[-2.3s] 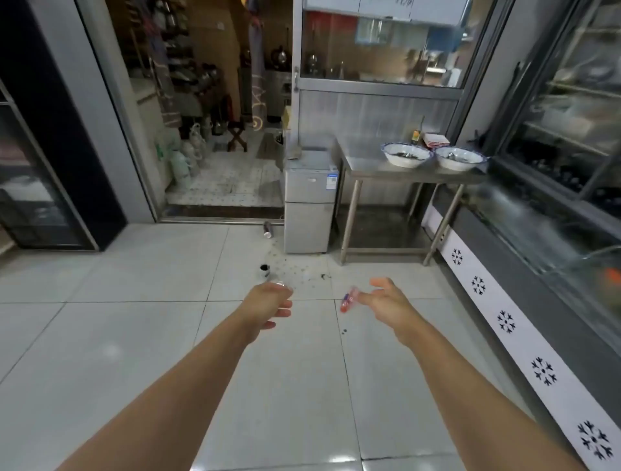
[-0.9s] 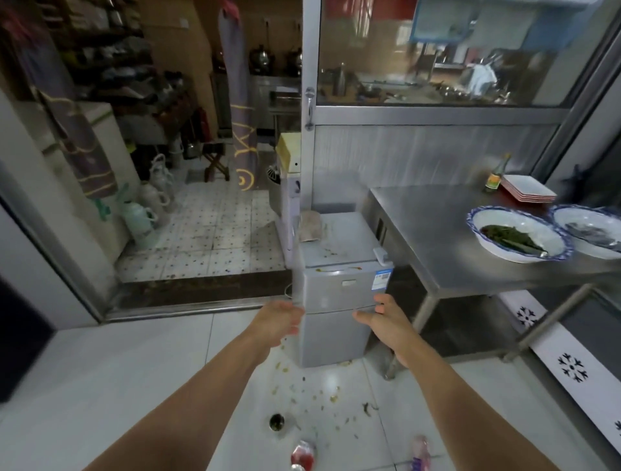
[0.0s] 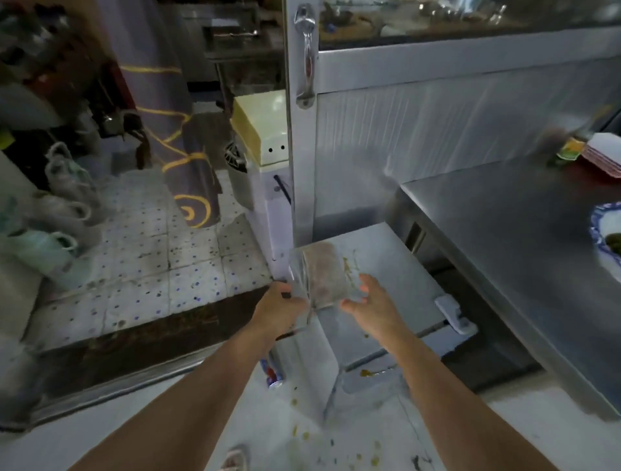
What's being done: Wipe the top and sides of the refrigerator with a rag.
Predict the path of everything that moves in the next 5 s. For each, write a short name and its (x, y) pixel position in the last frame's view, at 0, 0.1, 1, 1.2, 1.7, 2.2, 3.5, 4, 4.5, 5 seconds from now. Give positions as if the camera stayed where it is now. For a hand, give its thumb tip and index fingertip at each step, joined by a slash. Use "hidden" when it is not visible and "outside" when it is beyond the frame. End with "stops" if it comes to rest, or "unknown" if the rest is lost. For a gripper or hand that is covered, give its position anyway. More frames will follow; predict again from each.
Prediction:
gray-brown rag: (324, 274) (323, 271) (329, 274) (332, 274) (367, 248) (383, 264) (415, 273) (358, 251) (377, 258) (399, 286)
left hand: (304, 297)/(297, 290) (293, 287)/(289, 279) (289, 250)/(291, 244) (293, 251)/(296, 243) (318, 241)/(328, 235) (339, 243)/(351, 230) (343, 257)/(354, 227) (323, 259)/(330, 242) (317, 260)/(324, 243) (330, 266)/(349, 246)
right hand: (338, 299)/(351, 278) (326, 290)/(338, 274) (310, 274)/(318, 247) (319, 266)/(326, 246) (351, 239)/(364, 225) (367, 255)/(382, 243) (401, 252)/(416, 246) (348, 242)/(350, 227) (366, 248)/(370, 232) (386, 282)/(394, 261)

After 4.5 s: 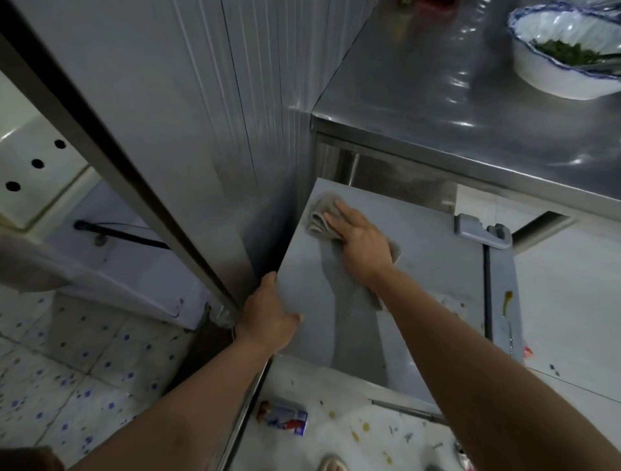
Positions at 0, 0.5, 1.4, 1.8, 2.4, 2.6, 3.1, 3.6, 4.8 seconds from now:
gray-brown rag: (340, 229) (395, 242) (457, 321) (478, 269) (499, 274) (493, 339) (488, 369) (477, 358) (319, 318)
left hand: (302, 310)/(282, 275) (332, 302)/(327, 253) (399, 294)/(398, 252) (420, 288)/(428, 251) (426, 281)/(438, 245) (423, 297)/(435, 261) (431, 387)/(419, 311) (372, 388)/(391, 309) (279, 346)/(278, 293)
right hand: (344, 234)/(327, 209) (402, 256)/(391, 224) (475, 350)/(444, 320) (489, 298)/(485, 269) (504, 296)/(503, 271) (502, 371)/(498, 341) (497, 406)/(491, 372) (471, 382)/(476, 340) (321, 353)/(318, 308)

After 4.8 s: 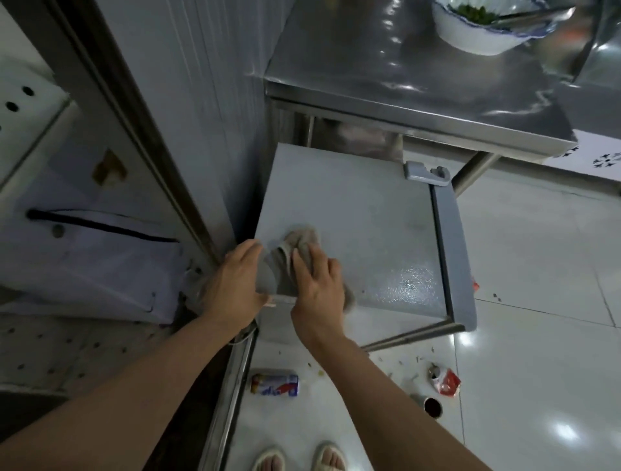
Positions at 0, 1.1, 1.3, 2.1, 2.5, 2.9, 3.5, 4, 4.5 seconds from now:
gray-brown rag: (301, 260) (250, 264) (241, 290) (290, 273) (432, 273) (444, 238) (447, 272) (478, 260) (452, 221)
left hand: (269, 294)/(259, 247) (228, 308)/(230, 293) (219, 304)/(220, 295) (269, 292)/(268, 254) (336, 284)/(342, 254) (359, 276)/(367, 248) (367, 279)/(370, 255) (373, 269)/(376, 245) (375, 233)/(377, 205)
right hand: (308, 289)/(299, 253) (267, 278)/(240, 257) (262, 306)/(233, 291) (296, 288)/(286, 261) (450, 305)/(445, 269) (455, 255)/(447, 230) (452, 288)/(444, 267) (481, 267)/(486, 239) (429, 240)/(441, 218)

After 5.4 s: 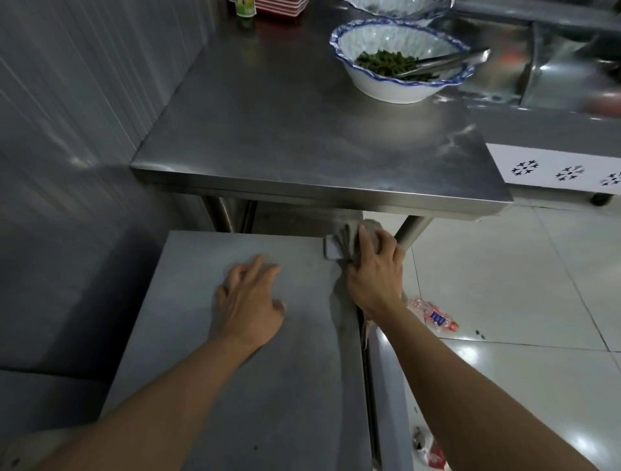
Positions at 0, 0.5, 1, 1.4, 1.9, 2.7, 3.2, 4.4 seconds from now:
gray-brown rag: (361, 241) (360, 245) (357, 248) (329, 276) (265, 402) outside outside (338, 463)
left hand: (281, 298)/(278, 262) (283, 298)/(278, 260) (271, 303)/(269, 264) (236, 334)/(238, 292) (178, 403)/(192, 351) outside outside (126, 470)/(98, 458)
right hand: (352, 264)/(359, 229) (367, 259)/(359, 237) (353, 268)/(351, 242) (324, 296)/(322, 264) (254, 419)/(246, 380) outside outside (330, 461)/outside

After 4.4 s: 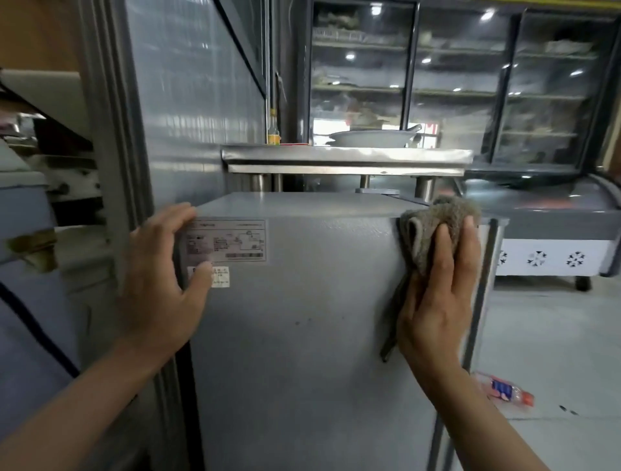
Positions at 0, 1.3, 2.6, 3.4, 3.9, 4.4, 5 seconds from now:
gray-brown rag: (433, 238) (198, 224) (335, 276) (403, 352) (413, 337) (405, 351) (369, 369)
left hand: (203, 260)/(192, 212) (164, 289)/(167, 249) (259, 375)/(248, 317) (340, 429)/(358, 362) (348, 438)/(365, 372) (326, 463)/(348, 405) outside/(297, 416)
right hand: (426, 264)/(446, 229) (195, 251)/(180, 219) (348, 306)/(332, 279) (420, 383)/(404, 360) (433, 365)/(418, 343) (430, 375)/(415, 357) (393, 385)/(370, 365)

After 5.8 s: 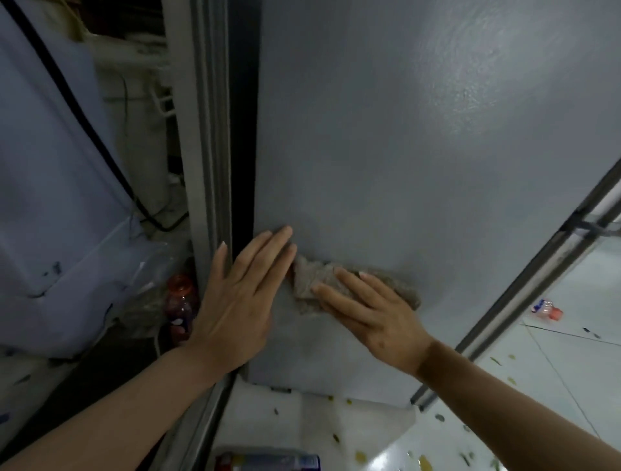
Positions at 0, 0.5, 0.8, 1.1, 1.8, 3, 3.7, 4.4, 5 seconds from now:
gray-brown rag: (335, 286) (282, 189) (269, 313) (292, 254) (372, 267) (404, 379) (366, 364) (308, 334) (272, 330)
left hand: (260, 298)/(286, 241) (250, 310)/(237, 246) (235, 335)/(223, 277) (241, 338)/(238, 284) (275, 353)/(286, 298) (319, 377)/(356, 343) (263, 384)/(305, 346) (222, 394)/(256, 348) (216, 387)/(233, 347)
right hand: (345, 302)/(323, 286) (298, 220)/(275, 196) (276, 336)/(258, 322) (312, 268)/(289, 252) (393, 289)/(368, 270) (413, 388)/(402, 380) (374, 370)/(358, 360) (321, 346)/(301, 332) (288, 344)/(268, 330)

